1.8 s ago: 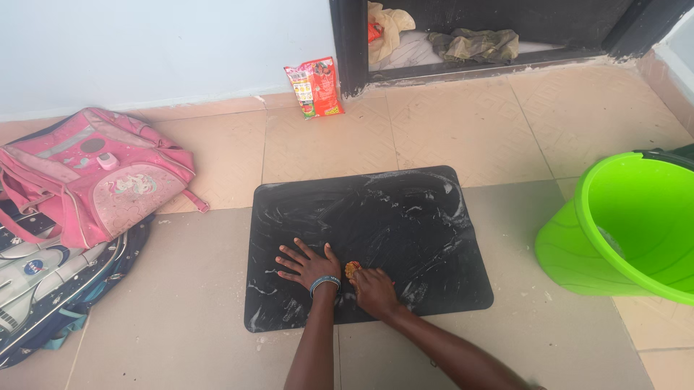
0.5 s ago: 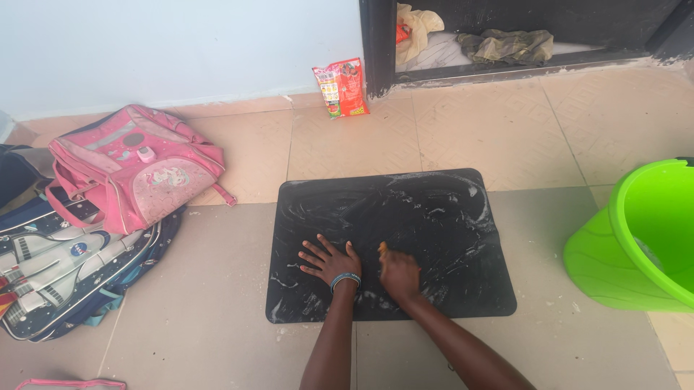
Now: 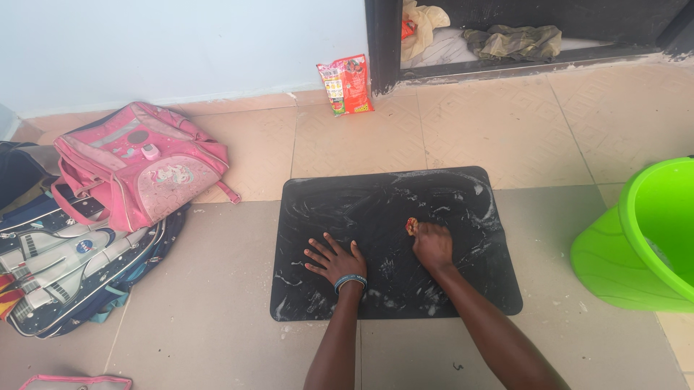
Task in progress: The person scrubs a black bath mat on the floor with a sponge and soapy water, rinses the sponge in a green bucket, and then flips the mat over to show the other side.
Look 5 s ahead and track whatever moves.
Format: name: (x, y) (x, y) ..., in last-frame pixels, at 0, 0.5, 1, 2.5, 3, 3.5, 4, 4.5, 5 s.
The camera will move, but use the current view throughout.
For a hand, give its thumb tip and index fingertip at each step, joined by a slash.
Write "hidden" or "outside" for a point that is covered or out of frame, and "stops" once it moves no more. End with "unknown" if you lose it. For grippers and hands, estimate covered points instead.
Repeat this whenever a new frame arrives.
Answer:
orange and red net sponge: (412, 226) (388, 245) (364, 258) (358, 258) (355, 263) (378, 236) (395, 220) (361, 254) (359, 269)
left hand: (351, 242)/(323, 235) (362, 251)/(338, 233) (356, 251)/(341, 230) (336, 251)/(319, 236) stops
right hand: (418, 231)/(419, 231) (398, 246)/(396, 243) (364, 272)/(361, 265) (365, 268)/(362, 265) (355, 273)/(355, 268) (375, 246)/(378, 245) (400, 221)/(402, 223) (367, 262)/(365, 260) (358, 268)/(359, 259)

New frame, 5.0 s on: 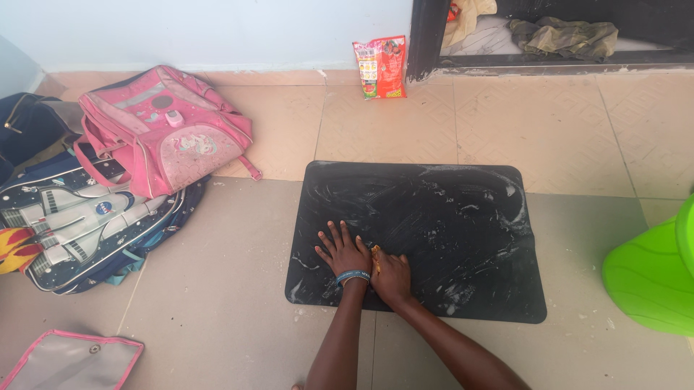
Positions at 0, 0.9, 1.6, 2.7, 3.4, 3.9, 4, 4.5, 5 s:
orange and red net sponge: (376, 258) (394, 215) (414, 222) hidden (385, 251) (402, 258) (421, 269) (385, 240) (365, 231)
left hand: (357, 237)/(339, 222) (357, 239)/(340, 224) (359, 240)/(342, 225) (417, 266)/(413, 255) (384, 255)/(379, 249) (404, 259)/(395, 256) (420, 262)/(411, 261) (388, 238)/(378, 237) (363, 226)/(357, 226)
right hand: (376, 257)/(377, 248) (395, 223)/(400, 218) (415, 227)/(420, 229) (456, 225)/(459, 221) (422, 226)/(431, 208) (426, 224)/(435, 206) stops

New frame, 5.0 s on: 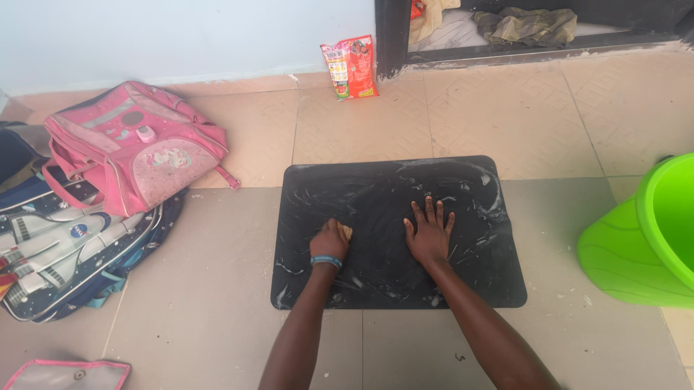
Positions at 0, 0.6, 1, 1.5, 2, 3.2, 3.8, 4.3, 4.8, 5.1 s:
orange and red net sponge: (346, 232) (376, 243) (383, 244) (355, 229) (350, 227) (375, 241) (388, 243) (389, 250) (353, 231) (408, 252)
left hand: (343, 228)/(337, 228) (375, 244)/(366, 237) (384, 244)/(377, 240) (356, 230)/(348, 229) (347, 224)/(341, 224) (371, 238)/(361, 235) (382, 243)/(379, 238) (385, 253)/(378, 247) (351, 232)/(344, 231) (407, 259)/(401, 251)

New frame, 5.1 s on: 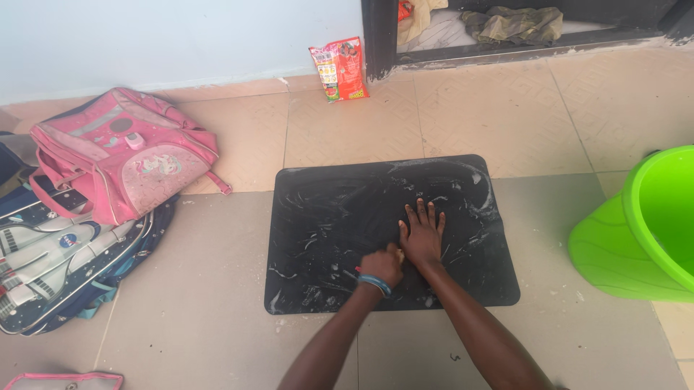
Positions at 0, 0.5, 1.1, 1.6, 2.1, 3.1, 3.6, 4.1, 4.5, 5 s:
orange and red net sponge: (399, 255) (351, 230) (330, 224) (344, 227) (372, 236) (374, 254) (369, 299) (339, 280) (331, 278) (336, 305)
left hand: (398, 262)/(392, 254) (351, 232)/(345, 232) (325, 224)/(320, 227) (340, 223)/(334, 226) (373, 245)/(365, 242) (370, 246)/(364, 240) (330, 250)/(283, 231) (317, 247)/(277, 232) (294, 247)/(268, 240) (300, 247)/(279, 246)
right hand: (402, 222)/(410, 206) (402, 223)/(410, 206) (403, 223)/(410, 207) (403, 223)/(410, 207) (404, 223)/(410, 207) (374, 253)/(372, 235) (381, 304)/(366, 300) (353, 283)/(341, 273) (340, 282)/(328, 276) (349, 307)/(331, 303)

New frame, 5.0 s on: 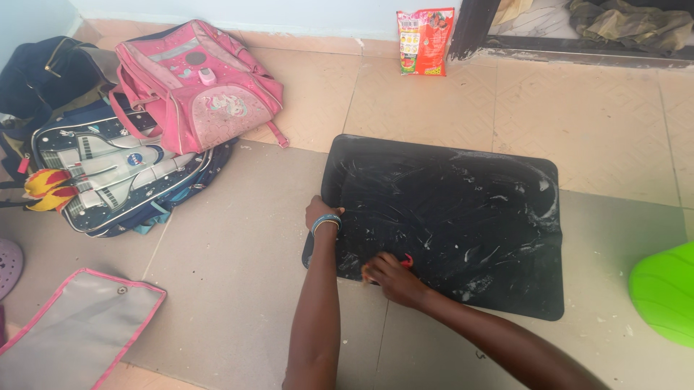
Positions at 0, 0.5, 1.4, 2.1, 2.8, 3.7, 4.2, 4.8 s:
orange and red net sponge: (370, 273) (369, 283) (354, 252) (341, 251) (326, 218) (311, 254) (329, 218) (367, 193)
left hand: (344, 211)/(324, 206) (327, 221)/(316, 216) (311, 226)/(303, 224) (307, 230)/(296, 225) (310, 252)/(287, 238) (297, 243)/(289, 238) (304, 232)/(302, 231) (322, 222)/(311, 221)
right hand: (382, 278)/(366, 271) (379, 289)/(365, 281) (323, 262)/(312, 254) (309, 264)/(298, 256) (331, 220)/(325, 216) (320, 259)/(311, 248) (339, 223)/(332, 216) (371, 195)/(371, 191)

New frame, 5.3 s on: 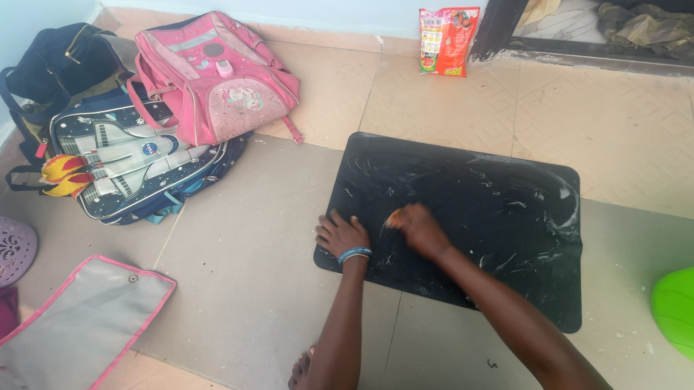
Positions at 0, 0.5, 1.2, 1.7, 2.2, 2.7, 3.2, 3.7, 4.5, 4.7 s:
orange and red net sponge: (395, 220) (400, 263) (445, 261) (460, 289) (531, 264) (530, 212) (519, 214) (582, 265) (551, 259) (539, 268)
left hand: (353, 219)/(330, 212) (399, 223)/(341, 208) (444, 233)/(397, 205) (475, 235)/(424, 200) (487, 236)/(436, 197) (495, 235)/(454, 198) (506, 242)/(483, 205) (525, 255)/(498, 211) (531, 254)/(504, 212) (530, 252)/(504, 210)
right hand: (404, 227)/(397, 222) (411, 274)/(401, 262) (453, 273)/(451, 256) (471, 293)/(471, 281) (536, 269)/(539, 263) (536, 217)/(539, 208) (519, 220)/(527, 212) (553, 261)/(562, 262) (559, 254)/(559, 251) (546, 281)/(542, 265)

